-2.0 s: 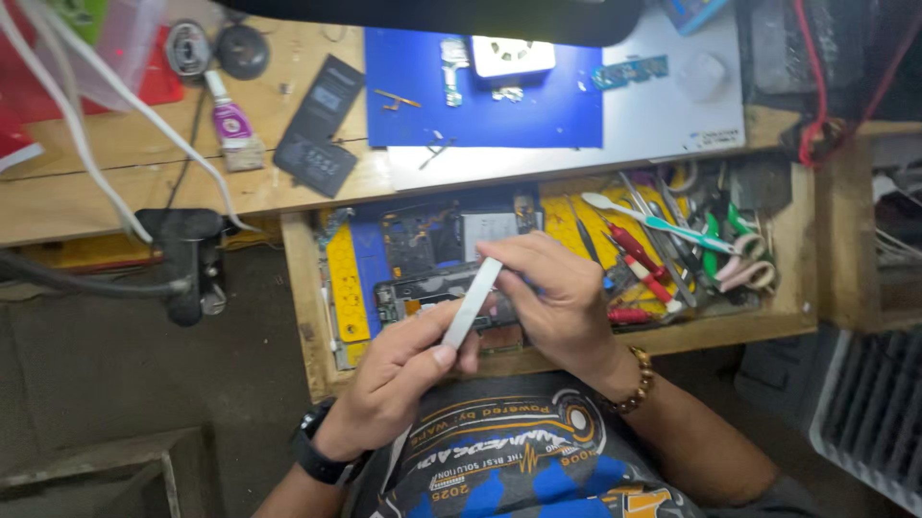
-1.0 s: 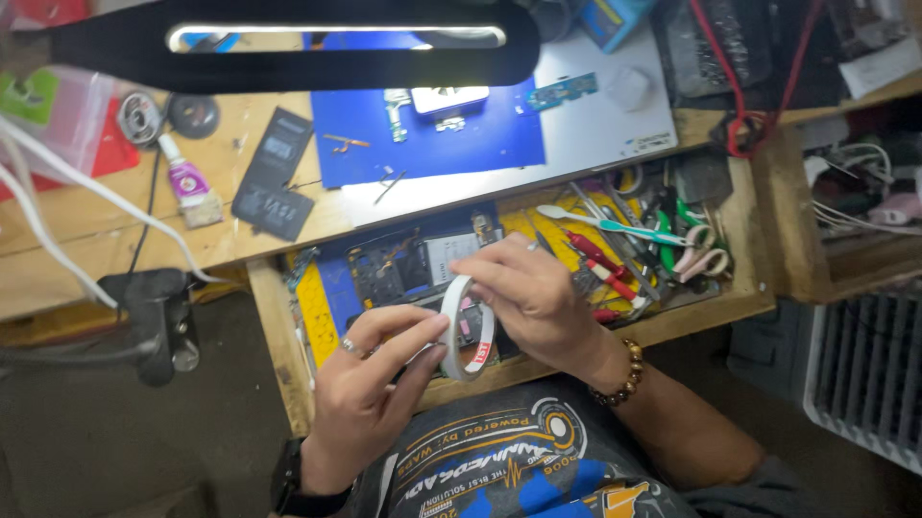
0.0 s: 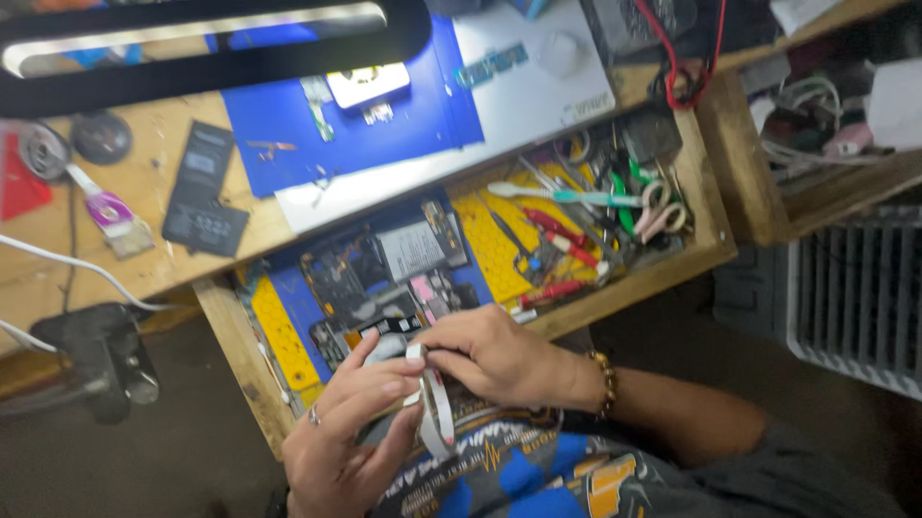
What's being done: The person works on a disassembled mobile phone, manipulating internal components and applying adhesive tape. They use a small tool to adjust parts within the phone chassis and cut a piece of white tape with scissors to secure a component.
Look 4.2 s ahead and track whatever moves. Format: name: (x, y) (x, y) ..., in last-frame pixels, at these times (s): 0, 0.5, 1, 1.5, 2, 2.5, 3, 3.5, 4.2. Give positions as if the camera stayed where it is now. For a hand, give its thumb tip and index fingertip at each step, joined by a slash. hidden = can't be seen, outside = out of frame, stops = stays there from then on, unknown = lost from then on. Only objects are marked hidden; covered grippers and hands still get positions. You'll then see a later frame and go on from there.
white tape roll: (431, 399) (428, 403) (434, 377) (439, 379) (439, 373) (437, 387) (439, 388) (430, 392) (468, 361)
pink-handled scissors: (647, 220) (647, 220) (648, 224) (667, 231) (658, 277) (526, 331) (514, 333) (526, 326) (510, 319)
left hand: (429, 406)/(401, 382) (456, 445)/(430, 374) (455, 420)/(428, 342) (462, 419)/(436, 329) (459, 422)/(434, 327) (461, 434)/(439, 333) (466, 435)/(444, 337) (447, 425)/(426, 338) (407, 382)/(394, 331)
right hand: (432, 359)/(418, 348) (524, 317)/(514, 298) (670, 230)/(659, 209) (701, 232)/(662, 216) (688, 311)/(642, 261) (573, 344)/(518, 326) (547, 344)/(503, 332) (525, 357)/(501, 320) (514, 330)/(503, 295)

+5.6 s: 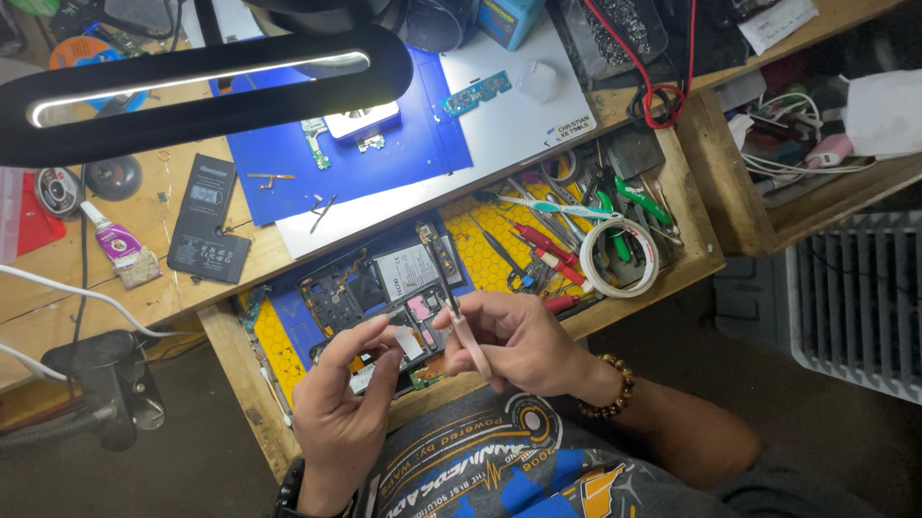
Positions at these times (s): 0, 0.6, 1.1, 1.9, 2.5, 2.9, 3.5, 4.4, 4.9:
pink-handled scissors: (458, 319) (458, 269) (430, 254) (438, 256) (446, 287) (465, 336) (469, 340) (459, 347) (455, 344)
small white tape strip: (406, 341) (399, 321) (381, 310) (399, 300) (385, 291) (394, 286) (406, 293) (407, 298) (408, 302)
left hand: (396, 357)/(381, 318) (385, 333)/(358, 294) (363, 321)/(346, 293) (397, 311)/(403, 298) (378, 303)/(384, 290) (386, 299)/(397, 287) (395, 299)/(408, 288) (396, 302)/(411, 303) (401, 305)/(411, 304)
right hand: (455, 368)/(437, 325) (432, 321)/(430, 280) (409, 306)/(412, 267) (417, 299)/(419, 259) (434, 336)/(432, 285) (468, 393)/(469, 343) (472, 403)/(458, 352) (460, 409)/(447, 365) (456, 401)/(440, 359)

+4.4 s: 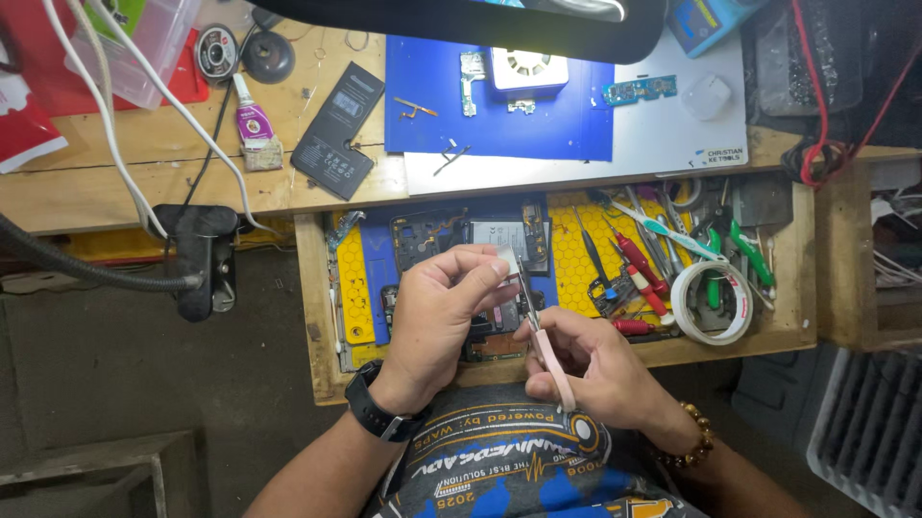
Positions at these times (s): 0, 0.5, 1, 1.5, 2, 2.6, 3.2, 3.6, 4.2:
pink-handled scissors: (536, 328) (528, 324) (524, 323) (527, 323) (522, 324) (529, 325) (536, 337) (574, 385) (658, 257)
small white tape strip: (507, 263) (506, 267) (501, 265) (500, 266) (498, 263) (498, 256) (481, 242) (447, 224) (407, 223)
small white tape strip: hidden hidden hidden hidden hidden (517, 262) (516, 266) (499, 248) (466, 237)
left hand: (497, 263)/(507, 270) (500, 268)/(506, 271) (496, 271)/(504, 275) (499, 271)/(504, 273) (496, 266)/(500, 271) (502, 265)/(498, 270) (507, 277)/(489, 248) (468, 254)/(455, 233) (430, 257)/(416, 230)
right hand: (521, 387)/(515, 342) (513, 379)/(507, 334) (511, 376)/(507, 336) (509, 374)/(504, 335) (514, 371)/(509, 343) (519, 384)/(509, 346) (541, 401)/(511, 354) (580, 432)/(546, 377) (674, 280)/(685, 253)

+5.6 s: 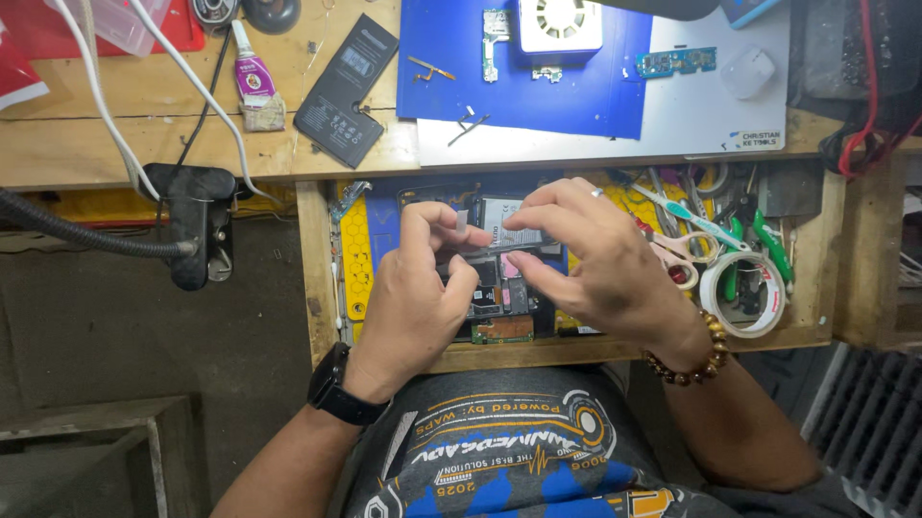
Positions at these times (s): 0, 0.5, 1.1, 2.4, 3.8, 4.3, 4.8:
black phone chassis with pink patch: (480, 285) (479, 286) (468, 292) (480, 299) (478, 305) (480, 307) (485, 307)
small white tape strip: (461, 220) (461, 223) (448, 234) (446, 276) (463, 293) (465, 309) (478, 349)
small white tape strip: (498, 236) (489, 244) (546, 259) (574, 271) (495, 287) stops
left hand: (463, 258)/(451, 218) (461, 256)/(450, 219) (451, 274)/(437, 238) (466, 293)/(440, 265) (477, 296)/(448, 281) (474, 304)/(448, 295) (474, 332)/(458, 328)
right hand: (517, 259)/(517, 223) (496, 255)/(501, 244) (561, 289)/(562, 260) (559, 294)/(590, 262) (513, 293)/(511, 288) stops

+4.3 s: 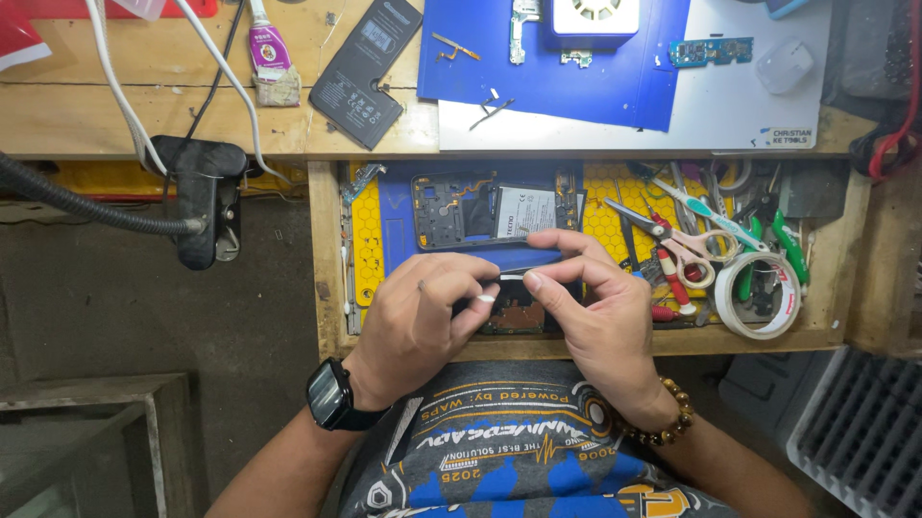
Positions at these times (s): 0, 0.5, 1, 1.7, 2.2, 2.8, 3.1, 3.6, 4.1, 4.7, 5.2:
black phone chassis with pink patch: (501, 296) (506, 296) (512, 293) (519, 290) (521, 290) (513, 290) (512, 290) (511, 293) (514, 291) (523, 287) (523, 290)
small white tape strip: (486, 298) (497, 340) (511, 329) (509, 328) (506, 325) (505, 324) (506, 325) (505, 326) (506, 325) (510, 317) (513, 325)
small white tape strip: (511, 278) (512, 276) (513, 273) (524, 271) (520, 271) (519, 272) (517, 270) (517, 272) (517, 271) (529, 265) (529, 270)
left hand: (494, 292)/(471, 282) (492, 322)/(478, 317) (496, 316)/(490, 310) (495, 316)/(490, 307) (497, 308)/(490, 304) (496, 310)/(489, 302) (498, 309)/(491, 301) (497, 311)/(490, 302) (496, 310)/(489, 302) (496, 305)/(495, 296) (503, 309)/(496, 302)
right hand: (531, 281)/(528, 278) (531, 281)/(529, 280) (532, 278)/(528, 275) (542, 280)/(553, 254) (541, 282)/(539, 267) (533, 280)/(541, 273) (530, 275)/(537, 269) (529, 272)/(540, 271) (530, 270)/(541, 269) (553, 275)/(548, 261) (548, 300)/(541, 271)

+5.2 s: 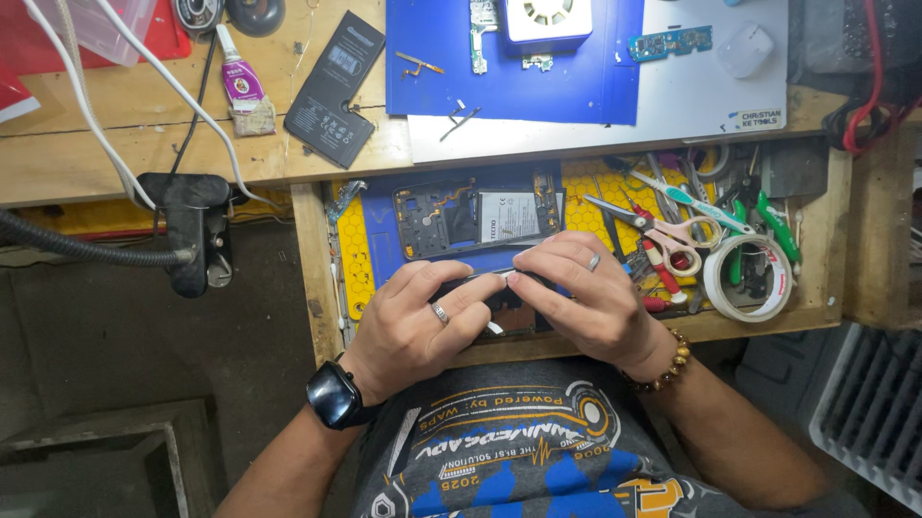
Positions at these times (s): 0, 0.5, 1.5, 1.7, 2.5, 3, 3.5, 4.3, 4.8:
small white tape strip: (494, 328) (485, 325) (489, 314) (491, 314) (480, 312) (479, 308) stops
left hand: (484, 314)/(475, 307) (474, 310)/(470, 302) (472, 298)/(483, 288) (472, 298)/(486, 286) (478, 291)/(474, 291) (478, 288)/(475, 286) stops

